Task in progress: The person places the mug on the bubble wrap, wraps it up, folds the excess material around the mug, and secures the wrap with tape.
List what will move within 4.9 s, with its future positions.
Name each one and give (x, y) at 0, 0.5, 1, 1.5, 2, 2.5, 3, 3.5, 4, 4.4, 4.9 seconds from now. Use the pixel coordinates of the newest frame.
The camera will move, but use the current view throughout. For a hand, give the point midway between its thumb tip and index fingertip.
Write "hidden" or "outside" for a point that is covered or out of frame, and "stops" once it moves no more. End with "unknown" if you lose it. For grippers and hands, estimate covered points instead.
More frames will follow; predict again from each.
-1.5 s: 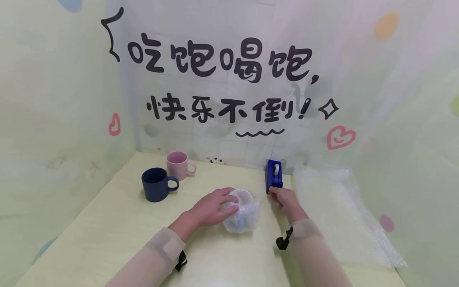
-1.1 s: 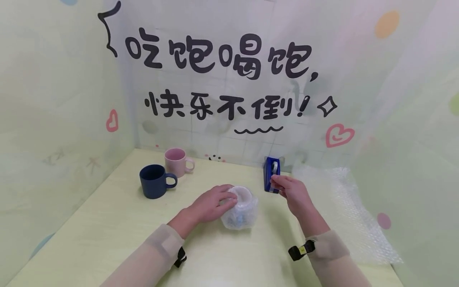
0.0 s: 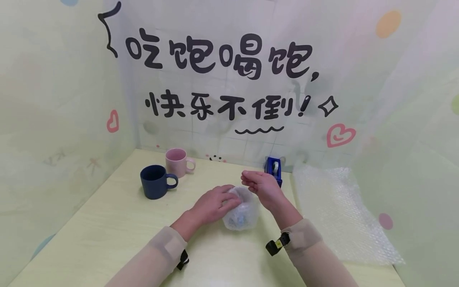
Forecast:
bubble-wrapped white mug: (241, 210) (242, 210) (242, 210) (242, 211) (241, 211) (239, 209) (240, 208) (240, 202) (242, 194) (247, 170) (249, 166)
right hand: (235, 174) (235, 174) (236, 183) (231, 188) (232, 189) (241, 190) (231, 229) (246, 216) (246, 203) (247, 180) (250, 175)

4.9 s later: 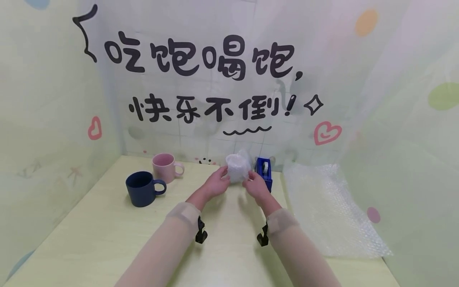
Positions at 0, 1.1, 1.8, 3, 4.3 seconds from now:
clear bubble wrap sheet: (329, 209) hidden (330, 200) (238, 211) (221, 230)
left hand: (223, 172) (190, 213) (187, 209) (183, 194) (182, 235)

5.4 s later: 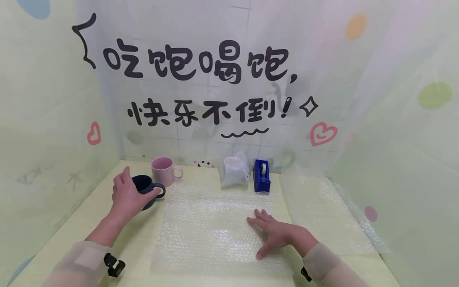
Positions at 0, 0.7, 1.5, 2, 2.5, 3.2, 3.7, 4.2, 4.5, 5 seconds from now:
dark blue mug: (143, 190) (142, 191) (179, 172) (228, 191) (231, 208) (231, 212) stops
left hand: (138, 178) (135, 188) (177, 170) (224, 190) (228, 204) (226, 210) stops

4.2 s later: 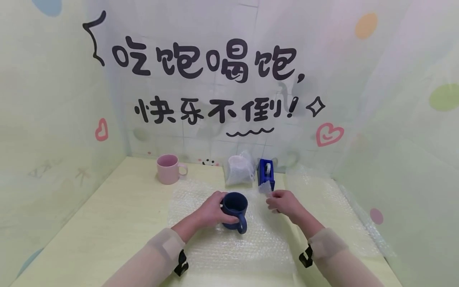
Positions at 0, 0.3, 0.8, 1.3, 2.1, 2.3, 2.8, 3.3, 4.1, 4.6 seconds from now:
left hand: (231, 211) (231, 211) (231, 211) (222, 203) (179, 186) (186, 184) (219, 194) (218, 207) stops
right hand: (261, 200) (252, 200) (236, 208) (236, 204) (239, 203) (239, 203) (239, 204) (238, 203) stops

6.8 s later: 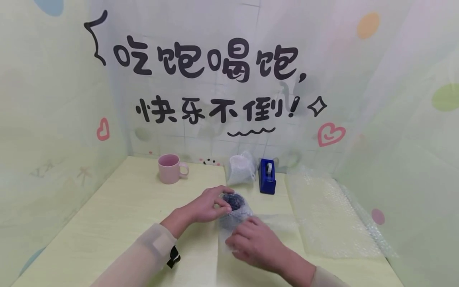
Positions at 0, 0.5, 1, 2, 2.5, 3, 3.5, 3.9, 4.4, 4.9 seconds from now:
clear bubble wrap sheet: (240, 223) (234, 216) (233, 214) (234, 217) (233, 217) (236, 219) (234, 225) stops
left hand: (224, 210) (221, 211) (222, 204) (222, 210) (224, 214) (222, 209) (221, 201) (222, 203) (222, 199) (224, 205)
right hand: (223, 245) (224, 201) (230, 192) (229, 212) (233, 208) (238, 205) (233, 212) (230, 214) (231, 214) (236, 223)

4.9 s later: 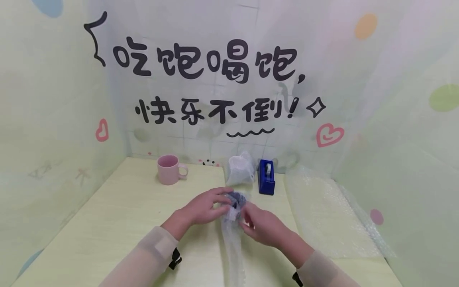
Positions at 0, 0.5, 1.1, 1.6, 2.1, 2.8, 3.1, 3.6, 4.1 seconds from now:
clear bubble wrap sheet: (232, 227) (232, 227) (231, 217) stops
right hand: (235, 224) (228, 268) (231, 202) (231, 198) (231, 206) (230, 214) (229, 214) (230, 213) (231, 205)

